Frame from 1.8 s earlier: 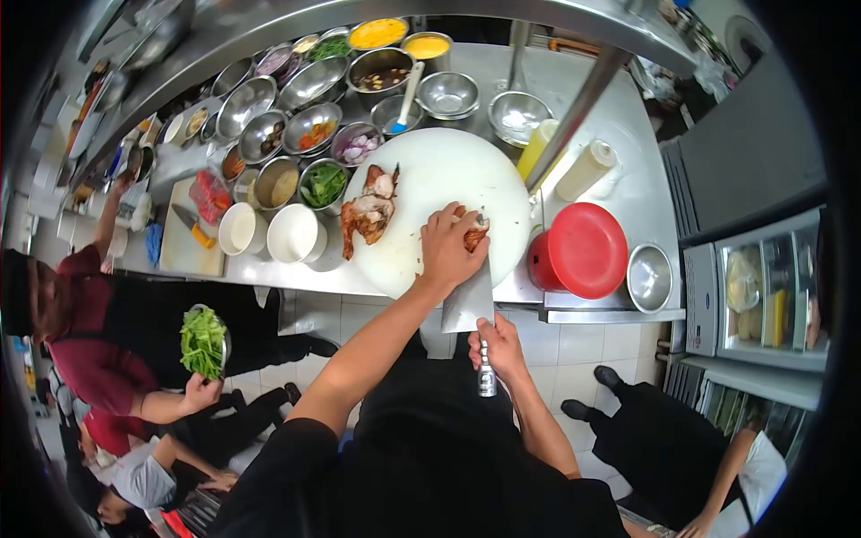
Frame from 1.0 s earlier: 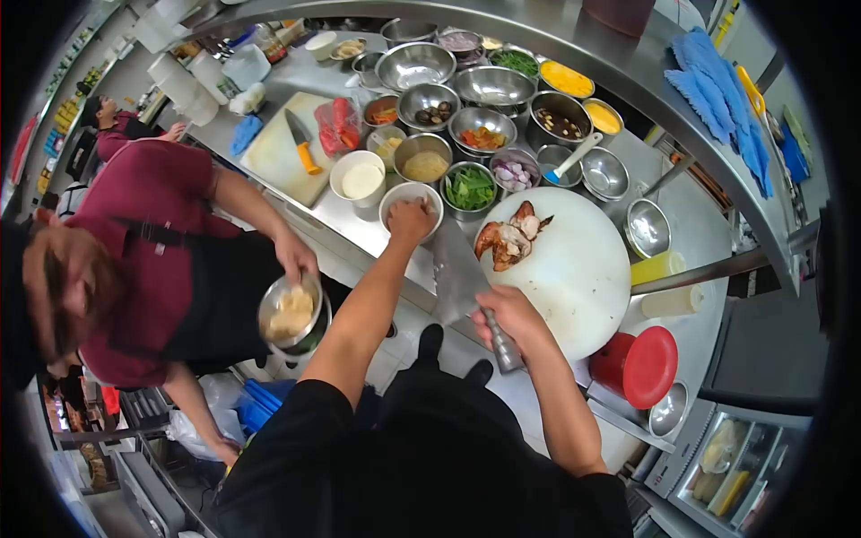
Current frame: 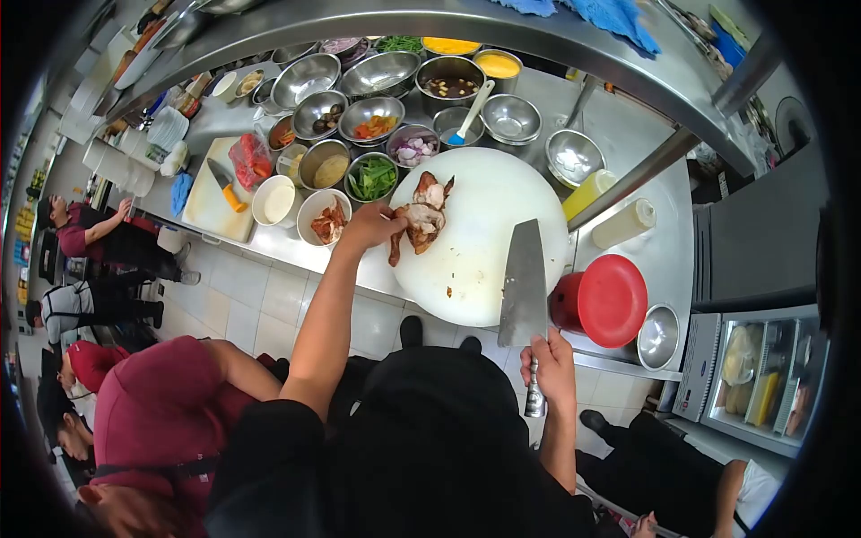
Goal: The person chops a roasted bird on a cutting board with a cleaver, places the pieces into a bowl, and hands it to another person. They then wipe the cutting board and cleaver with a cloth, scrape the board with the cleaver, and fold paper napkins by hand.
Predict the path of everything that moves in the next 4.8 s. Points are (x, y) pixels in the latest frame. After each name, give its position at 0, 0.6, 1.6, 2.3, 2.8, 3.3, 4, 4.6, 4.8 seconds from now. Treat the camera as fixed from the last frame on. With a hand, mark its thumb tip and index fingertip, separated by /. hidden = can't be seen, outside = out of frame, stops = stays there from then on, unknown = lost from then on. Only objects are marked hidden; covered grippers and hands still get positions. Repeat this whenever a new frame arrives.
steel cleaver: (525, 293) (528, 278) (526, 277) (525, 206) (486, 281) (488, 271) (487, 243) (522, 265) (510, 289)
roast bird leg portion: (418, 226) (474, 251) (467, 257) (475, 259) (470, 265) (470, 265) (471, 264) (477, 261) (482, 255)
left hand: (405, 221)/(391, 215) (453, 262)/(462, 253) (451, 259)/(439, 238) (461, 266)/(451, 240) (508, 189)/(495, 138) (435, 230)/(437, 209) (456, 275)/(452, 259) (469, 279)/(454, 250) (495, 267)/(476, 240)
right hand: (537, 332)/(529, 338) (540, 315)/(532, 320) (537, 307)/(530, 314) (514, 291)/(520, 274) (492, 315)/(498, 306) (505, 303)/(511, 304) (495, 311)/(502, 312) (534, 306)/(542, 307) (523, 332)/(529, 336)

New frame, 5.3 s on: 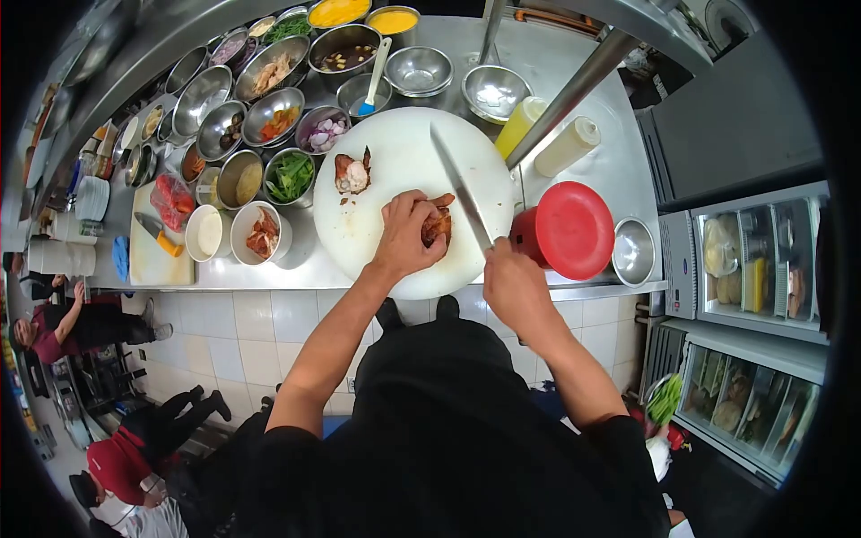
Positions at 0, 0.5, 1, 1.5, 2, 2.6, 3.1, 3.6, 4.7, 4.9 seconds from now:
steel cleaver: (463, 195) (501, 272) (412, 307) (328, 277) (399, 192) (395, 224) (396, 229) (417, 241) (440, 216) (444, 228)
roast bird leg portion: (435, 223) (432, 236) (386, 236) (251, 233) (257, 239) stops
roast bird wing portion: (352, 174) (352, 174) (352, 174) (352, 174) (364, 178) (359, 185) (361, 186) (348, 203) (323, 195) (250, 221)
left hand: (439, 233)/(434, 211) (442, 250)/(435, 217) (397, 238)/(375, 206) (265, 212)/(258, 199) (361, 158)/(354, 153) (356, 166)/(343, 161) (357, 167)/(346, 161) (333, 213)/(335, 217) (311, 200)/(305, 193) (236, 225)/(244, 222)
right hand: (492, 251)/(501, 253) (524, 302)/(523, 313) (430, 317)/(426, 326) (355, 300)/(358, 308) (411, 238)/(420, 243) (409, 245)/(410, 262) (411, 252)/(419, 262) (435, 284)/(444, 286) (457, 258)/(455, 247) (463, 273)/(460, 265)

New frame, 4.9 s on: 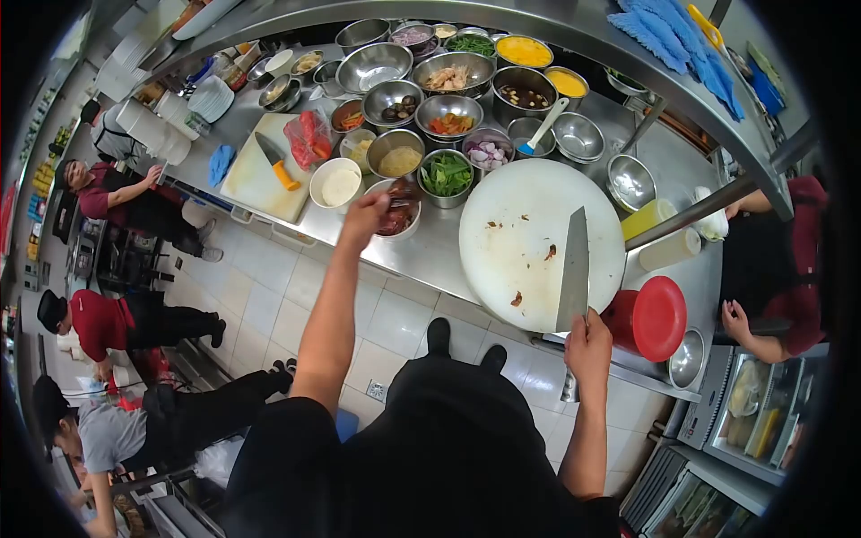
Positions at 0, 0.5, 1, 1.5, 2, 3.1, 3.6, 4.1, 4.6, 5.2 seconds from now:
steel cleaver: (574, 276) (569, 223) (552, 220) (552, 220) (552, 220) (552, 220) (552, 220) (552, 220) (552, 220) (560, 212)
white paper bowl: (394, 211) (393, 210) (361, 263) (256, 282) (186, 312) (136, 392) (134, 402) hidden hidden hidden
roast bird leg portion: (393, 219) (392, 215) (352, 265) (251, 282) (183, 311) (135, 391) (133, 402) hidden hidden hidden
roast bird wing portion: (401, 194) (389, 210) (353, 274) (260, 287) (191, 311) (138, 390) (135, 401) hidden hidden hidden
left hand: (387, 190)/(392, 192) (378, 226)/(373, 230) (352, 281)/(346, 286) (256, 302)/(253, 306) (193, 326)/(193, 327) (135, 395)/(142, 391) (164, 337)/(170, 330) (249, 290)/(252, 288) (314, 283)/(320, 272) (417, 236)/(427, 227)
right hand: (579, 317)/(575, 311) (565, 277)/(569, 249) (356, 270)/(344, 253) (274, 259)/(265, 236) (243, 275)/(243, 269) (187, 263)/(190, 258) (200, 275)/(203, 268) (250, 289)/(260, 278) (377, 306)/(393, 299) (560, 260)/(571, 252)

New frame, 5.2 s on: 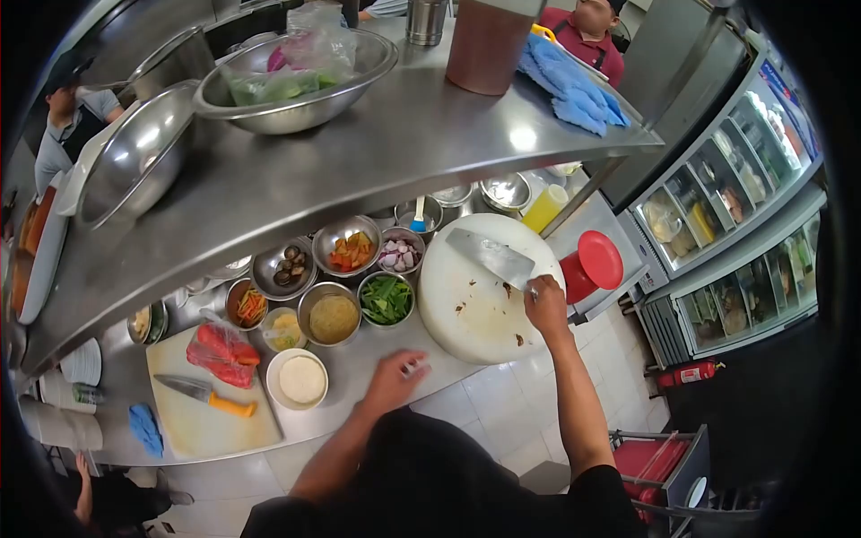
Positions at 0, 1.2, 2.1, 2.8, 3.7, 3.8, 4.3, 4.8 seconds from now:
steel cleaver: (495, 258) (470, 253) (470, 253) (519, 257) (505, 306) (516, 298) (504, 281) (474, 230)
small steel bowl: (451, 192) (450, 187) (463, 178) hidden (550, 147) stops
left hand: (427, 367)/(424, 355) (281, 221)/(280, 209) (313, 169)/(305, 163) (476, 289)/(460, 262) (482, 309)/(460, 288) (479, 309)/(459, 287) (477, 311)/(459, 291) (410, 392)/(382, 380)
right hand: (529, 292)/(531, 281) (467, 184)/(466, 193) (476, 172)/(471, 181) (548, 281)/(547, 276) (554, 316)/(551, 314) (561, 306)/(557, 306) (544, 288)/(546, 288) (485, 240)/(502, 248)

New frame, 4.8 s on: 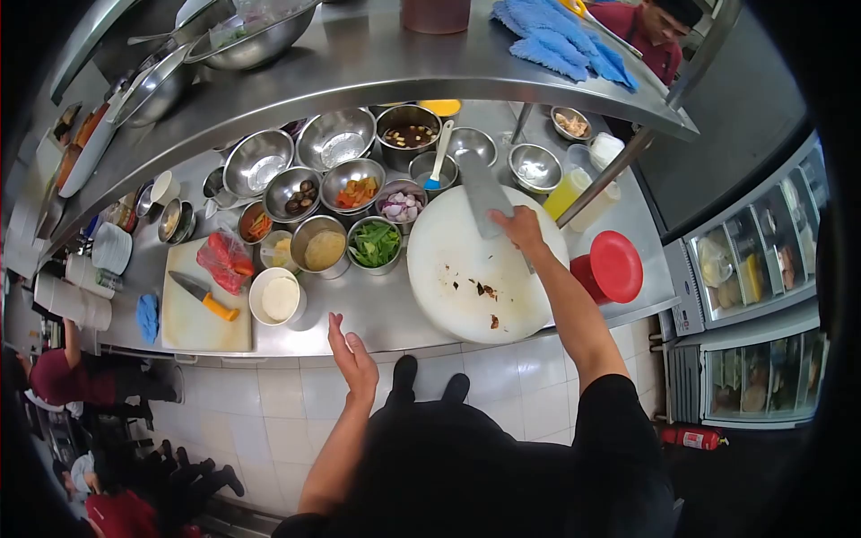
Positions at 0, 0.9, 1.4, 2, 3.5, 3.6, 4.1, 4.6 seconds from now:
steel cleaver: (486, 199) (546, 346) (481, 325) (451, 328) (526, 475) (516, 469) (534, 383) (550, 301)
blue cloth: (148, 316) (148, 316) (148, 316) (148, 316) (148, 316) (148, 316) (151, 309) (153, 353)
roast bird scraps: (483, 289) (483, 289) (475, 289) (453, 284) hidden hidden hidden hidden
left hand: (353, 330)/(334, 312) (449, 311)/(428, 258) (458, 309)/(441, 261) (407, 279)/(410, 250) (254, 396)/(243, 395) (211, 372)/(206, 376) (155, 294)/(141, 288) (167, 353)/(155, 353)
right hand: (489, 209)/(509, 223) (548, 364)/(546, 385) (477, 339)/(484, 366) (462, 352)/(458, 371) (524, 484)/(517, 491) (513, 478)/(504, 488) (524, 413)/(520, 434) (563, 345)/(567, 347)

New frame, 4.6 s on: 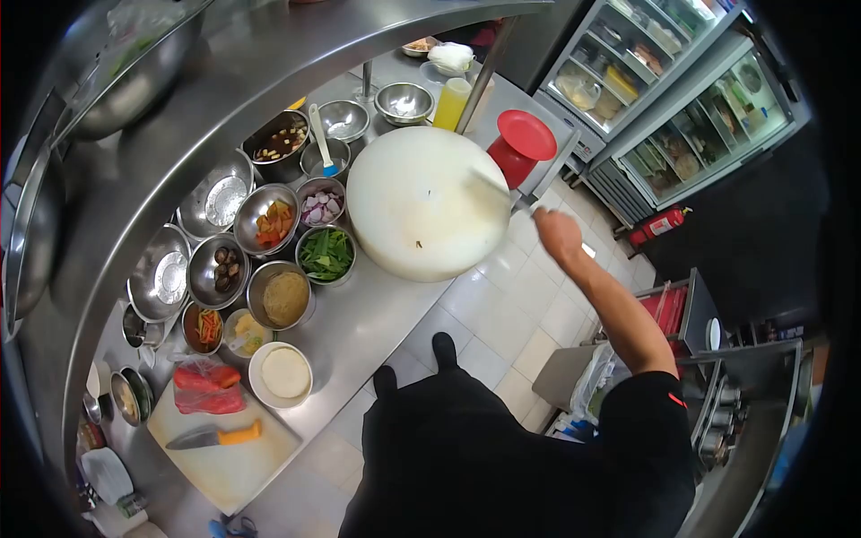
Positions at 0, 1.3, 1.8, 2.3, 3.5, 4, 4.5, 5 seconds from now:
steel cleaver: (503, 192) (500, 202) (474, 258) (503, 279) (657, 275) (626, 256) (625, 218) (598, 220)
blue cloth: (226, 529) (407, 449) (383, 446) (387, 403) (616, 263) (600, 208) (578, 273) (407, 183)
left hand: (235, 516)/(227, 526) (404, 451)/(398, 450) (382, 447)/(376, 445) (383, 405)/(375, 394) (594, 226)/(615, 221) (596, 174)/(609, 171) (570, 231)/(577, 246) (423, 163)/(395, 147)
right hand: (539, 216)/(542, 216) (526, 205)/(536, 206) (483, 269)/(503, 287) (522, 305)/(522, 326) (656, 311)/(652, 313) (631, 311)/(632, 301) (623, 255)/(619, 265) (605, 260)/(602, 274)

